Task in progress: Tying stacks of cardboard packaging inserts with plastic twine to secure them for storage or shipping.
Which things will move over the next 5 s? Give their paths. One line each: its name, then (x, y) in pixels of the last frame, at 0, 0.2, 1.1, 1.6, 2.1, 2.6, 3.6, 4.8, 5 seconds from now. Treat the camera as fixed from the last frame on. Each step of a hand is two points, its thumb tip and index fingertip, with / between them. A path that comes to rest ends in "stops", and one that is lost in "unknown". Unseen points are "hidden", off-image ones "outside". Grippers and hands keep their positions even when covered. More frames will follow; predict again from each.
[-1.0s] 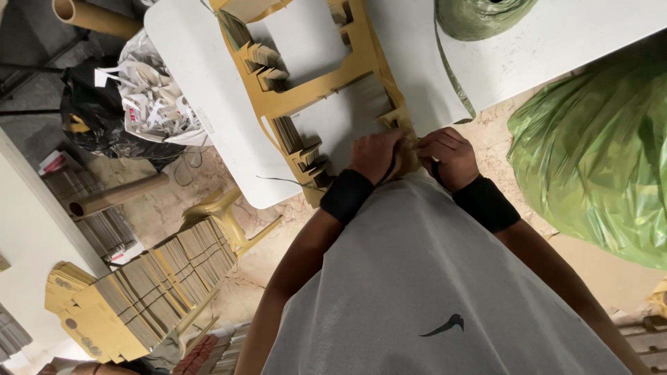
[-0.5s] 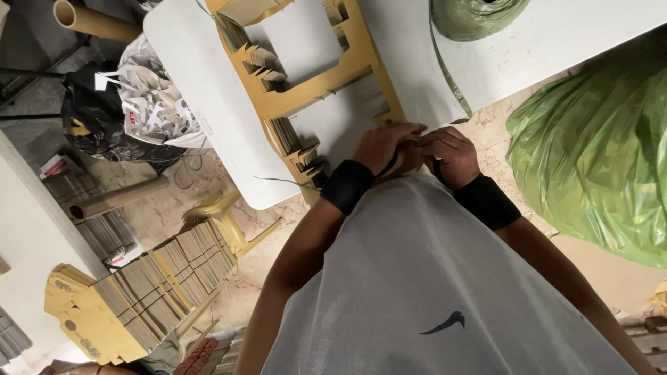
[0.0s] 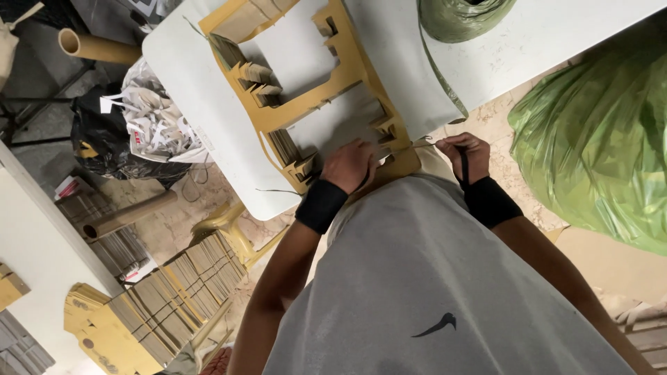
stack of yellow cardboard inserts: (307, 101) (308, 101) (306, 100) (305, 98) (314, 95) (317, 91) (311, 97) stops
short length of green plastic twine: (411, 147) (418, 141) (411, 144) (412, 142) (418, 142) (421, 142) (420, 145) (425, 129) (424, 142)
left hand: (374, 154)/(372, 159) (392, 155)/(395, 160) (387, 133)/(389, 150) (399, 138)/(387, 143) (408, 144)/(386, 139) (406, 143)/(387, 139) (407, 146)/(389, 143) (414, 132)/(421, 112) (414, 135)/(417, 110)
right hand: (437, 142)/(445, 142) (447, 124)/(438, 129) (435, 104)/(424, 111) (429, 101)/(419, 109) (427, 109)/(419, 117) (420, 135)/(419, 132) (421, 141)/(422, 138) (428, 123)/(429, 126) (429, 134)/(429, 133)

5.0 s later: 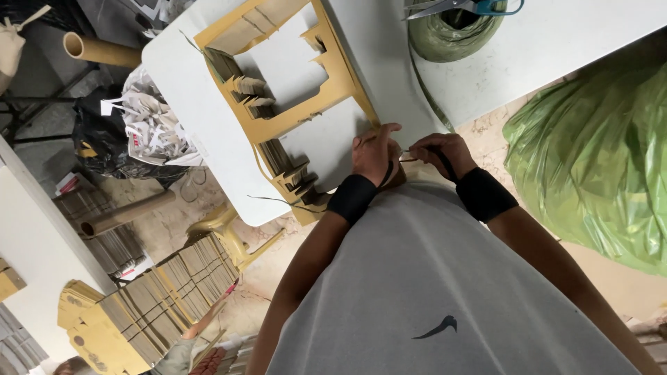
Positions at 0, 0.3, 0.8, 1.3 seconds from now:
short length of green plastic twine: (405, 159) (406, 156) (410, 154) (419, 156)
left hand: (397, 151)/(399, 128) (398, 151)/(404, 132) (374, 155)/(372, 149) (288, 158)/(281, 145)
right hand: (410, 152)/(411, 151) (416, 147)/(413, 148) (428, 158)/(431, 161) (438, 169)/(443, 152)

